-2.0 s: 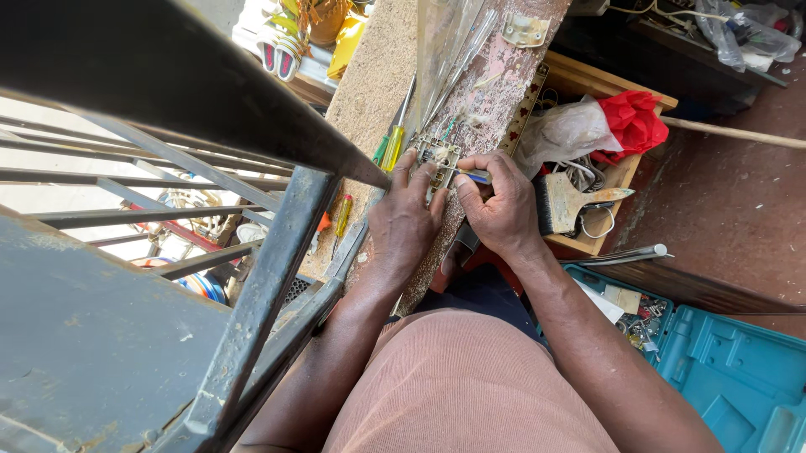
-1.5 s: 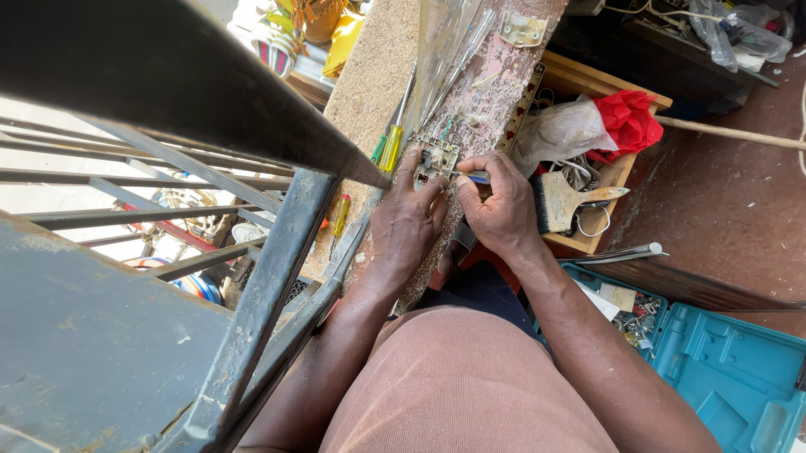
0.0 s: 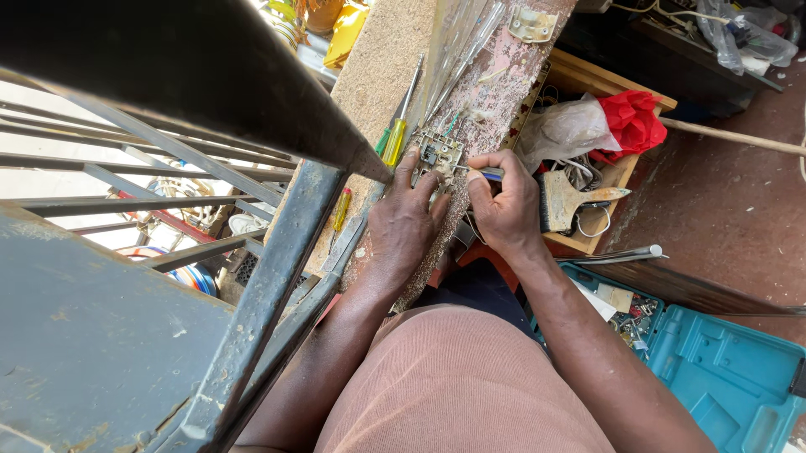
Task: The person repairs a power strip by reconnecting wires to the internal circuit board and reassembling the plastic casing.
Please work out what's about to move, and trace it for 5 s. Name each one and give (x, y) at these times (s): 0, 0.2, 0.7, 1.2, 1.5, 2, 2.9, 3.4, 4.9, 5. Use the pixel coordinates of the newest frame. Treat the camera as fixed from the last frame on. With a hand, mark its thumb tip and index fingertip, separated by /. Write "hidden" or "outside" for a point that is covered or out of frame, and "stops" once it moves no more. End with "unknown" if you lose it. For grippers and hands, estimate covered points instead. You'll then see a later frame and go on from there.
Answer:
white power strip casing: (435, 164) (435, 166) (436, 165) (437, 165) (436, 165) (436, 165) (434, 160) (431, 161) (418, 175) (419, 174)
blue-handled screwdriver: (485, 175) (472, 177) (471, 178) (480, 182) (475, 177) (481, 175) (496, 175) (481, 183) (463, 187) (460, 188)
left hand: (449, 200)/(436, 179) (448, 199)/(438, 178) (449, 203)/(437, 186) (449, 203)/(437, 190) (449, 204)/(438, 190) (447, 204)/(438, 192) (445, 194)/(431, 171) (436, 180)/(430, 177) (432, 196)/(424, 186) (432, 196)/(424, 183)
right hand: (474, 173)/(477, 164) (462, 176)/(467, 166) (457, 176)/(462, 164) (467, 179)/(474, 171) (463, 177)/(472, 164) (467, 179)/(468, 170) (489, 175)/(493, 168) (469, 183)/(476, 174) (448, 187)/(454, 173) (445, 188)/(452, 174)

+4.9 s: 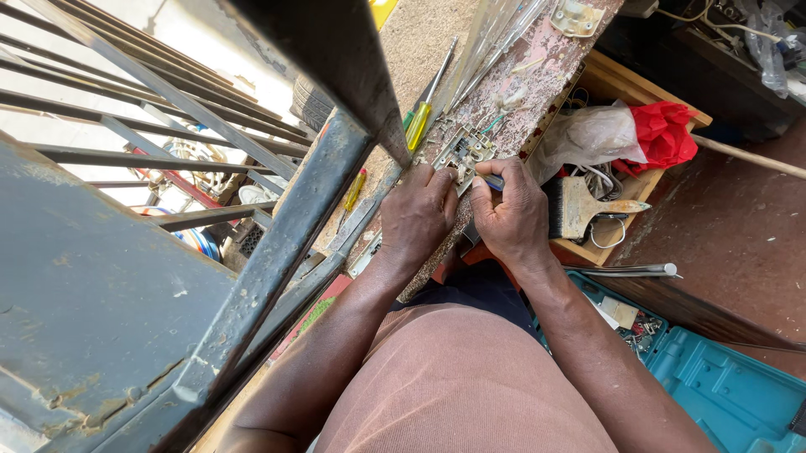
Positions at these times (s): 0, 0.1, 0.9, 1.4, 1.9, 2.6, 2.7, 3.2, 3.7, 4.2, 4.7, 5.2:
white power strip casing: (443, 164) (445, 162) (445, 163) (445, 164) (445, 163) (453, 179) (457, 174) (425, 202) (425, 202) (434, 209) (437, 197) (441, 198)
blue-handled screwdriver: (491, 181) (488, 182) (495, 189) (486, 173) (500, 173) (529, 189) (527, 210) (518, 220) (554, 162) (547, 150) (543, 153) (556, 151)
left hand: (457, 186)/(450, 176) (458, 187)/(450, 173) (467, 196)/(460, 169) (465, 199)/(461, 172) (465, 198)/(461, 172) (443, 185)/(438, 179) (449, 197)/(445, 189) (468, 231)/(477, 215) (466, 247)/(465, 232) (455, 233)/(433, 209) (451, 220)/(421, 190) (450, 219)/(427, 188)
right hand: (475, 179)/(484, 165) (473, 180)/(482, 166) (481, 183)/(491, 172) (473, 171)/(484, 162) (485, 170)/(492, 161) (543, 176)/(536, 180) (540, 184)/(530, 188) (482, 216)/(480, 206) (518, 168)/(521, 158) (514, 157)/(514, 148) (511, 161)/(507, 152) (519, 156)/(520, 146)

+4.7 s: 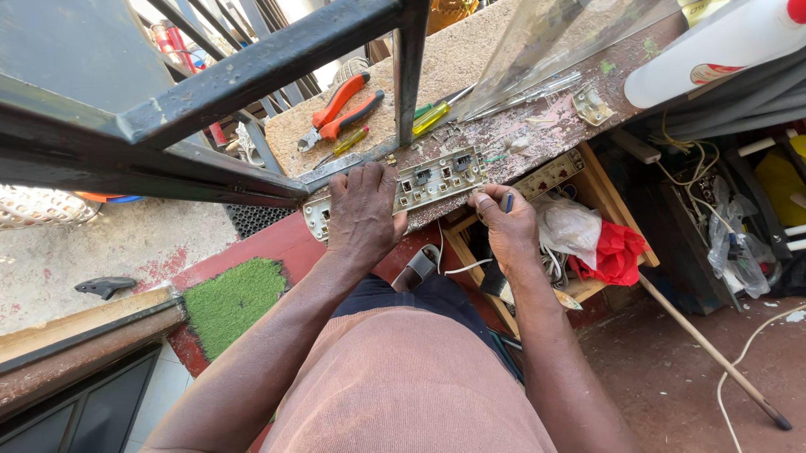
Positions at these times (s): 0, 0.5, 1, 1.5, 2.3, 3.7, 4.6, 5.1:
white power strip casing: (403, 187) (405, 192) (407, 198) (414, 213) (414, 213) (389, 206) stops
blue-handled screwdriver: (508, 204) (518, 204) (519, 170) (508, 149) (518, 146) (499, 154) (521, 148) (506, 150)
left hand: (405, 215)/(392, 172) (404, 216)/(398, 175) (408, 220)/(400, 178) (473, 157)/(476, 144) (468, 157)/(473, 155) (474, 204)/(469, 128) (476, 207)/(475, 153) (475, 208)/(475, 157)
right hand: (479, 197)/(480, 190) (487, 192)/(491, 187) (494, 165)/(498, 158) (474, 160)/(483, 139) (499, 144)/(516, 129) (478, 148)/(488, 149) (501, 139)/(509, 139) (484, 143)/(494, 141)

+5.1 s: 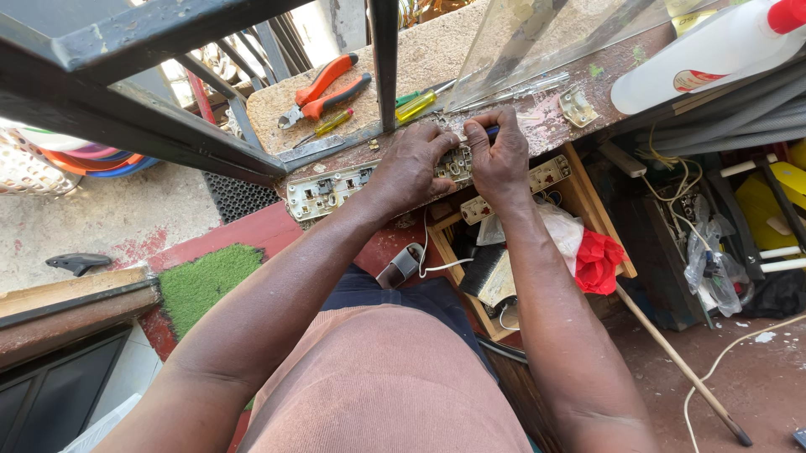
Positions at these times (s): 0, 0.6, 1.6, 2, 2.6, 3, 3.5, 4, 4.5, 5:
white power strip casing: (368, 182) (368, 181) (364, 180) (366, 182) (368, 181) (367, 173) (374, 150) (383, 166) (363, 178) (388, 183)
blue-handled screwdriver: (489, 132) (498, 134) (522, 157) (498, 162) (511, 156) (511, 219) (514, 216) (527, 143) (514, 157) (530, 138)
left hand: (454, 190)/(457, 138) (451, 190)/(451, 110) (451, 191)/(451, 110) (460, 174)/(461, 161) (452, 174)/(456, 169) (435, 186)/(447, 167) (412, 184)/(422, 167) (410, 165)/(417, 149) (452, 167)/(459, 140) (455, 153)/(455, 161)
right hand: (466, 123)/(477, 123) (480, 125)/(482, 127) (493, 152)/(503, 149) (471, 162)/(477, 155) (500, 150)/(507, 145) (498, 214)/(500, 208) (500, 207)/(501, 202) (510, 135)/(511, 136) (490, 146)/(493, 145) (524, 137)/(521, 127)

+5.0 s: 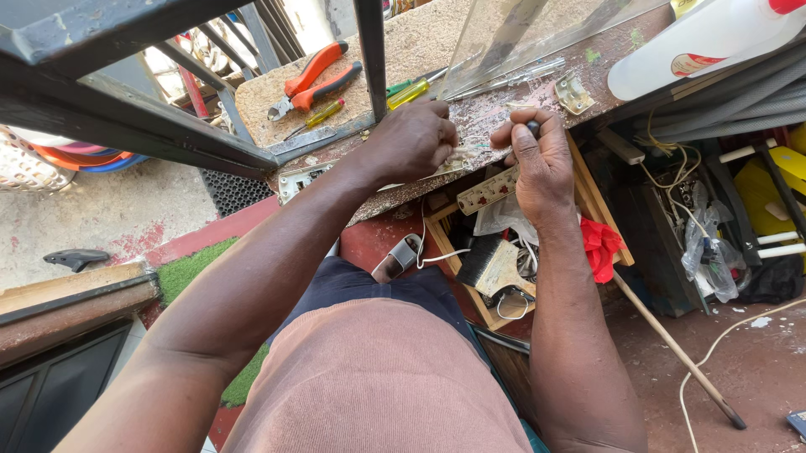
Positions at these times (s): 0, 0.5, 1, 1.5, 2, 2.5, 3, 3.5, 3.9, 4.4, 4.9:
white power strip casing: (380, 179) (381, 175) (365, 172) (363, 169) stops
blue-handled screwdriver: (525, 130) (504, 144) (488, 143) (492, 138) (483, 142) (485, 140) (479, 141) (481, 138) (474, 137) (481, 128) (475, 161)
left hand: (449, 146)/(449, 154) (455, 143)/(453, 150) (444, 185)/(452, 128) (445, 186)/(452, 148) (442, 185)/(451, 149) (441, 187)/(453, 149) (440, 186)/(452, 150) (438, 186)/(453, 154) (439, 184)/(455, 147) (438, 180)/(454, 155) (438, 186)/(453, 123)
right hand: (519, 129)/(516, 118) (494, 139)/(495, 129) (468, 143)/(485, 137) (473, 135)/(487, 133) (465, 140)/(479, 138) (465, 137)/(479, 134) (461, 141)/(474, 139) (461, 135)/(477, 132) (454, 141)/(469, 136) (467, 132)/(476, 139) (459, 163)/(460, 143)

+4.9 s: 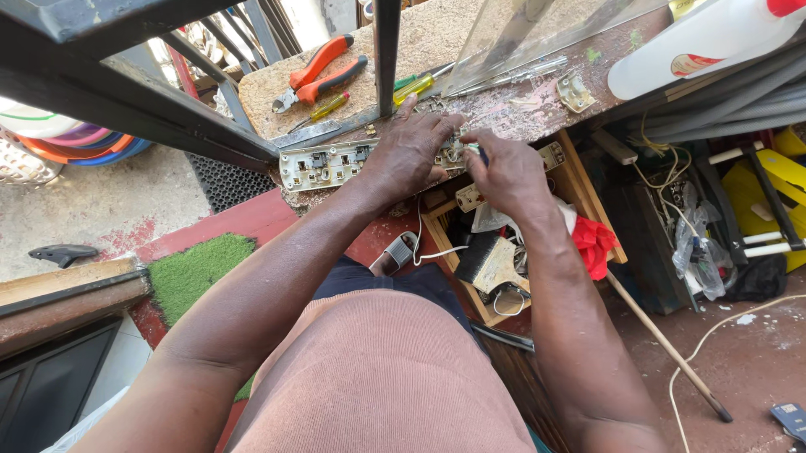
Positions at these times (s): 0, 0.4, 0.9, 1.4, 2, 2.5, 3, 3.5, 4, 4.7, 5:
white power strip casing: (369, 159) (368, 158) (369, 159) (367, 160) (377, 158) (376, 162) (385, 167) (394, 202) (369, 239) (360, 225) (366, 214)
blue-handled screwdriver: (482, 155) (498, 150) (527, 141) (520, 158) (506, 171) (548, 130) (492, 199) (454, 230) (409, 248) (371, 281) (321, 291)
small metal contact piece: hidden hidden hidden (486, 162) (469, 167) (524, 113) (521, 112) (521, 112) (521, 112) hidden hidden
left hand: (444, 179)/(462, 117) (445, 179)/(464, 113) (442, 181)/(460, 103) (444, 181)/(461, 105) (422, 159)/(430, 133) (359, 187)/(360, 153) (366, 198)/(363, 139) (352, 248)/(354, 185) (337, 208)/(384, 248) (328, 195)/(371, 246) (332, 190)/(373, 230)
right hand: (466, 157)/(468, 137) (477, 143)/(485, 142) (501, 129)/(506, 130) (493, 148)/(497, 151) (479, 163)/(482, 162) (533, 118)/(534, 111) (479, 174)/(476, 178) (475, 170)/(461, 167) (424, 187)/(424, 186) (350, 252)/(360, 239) (320, 267)/(325, 239)

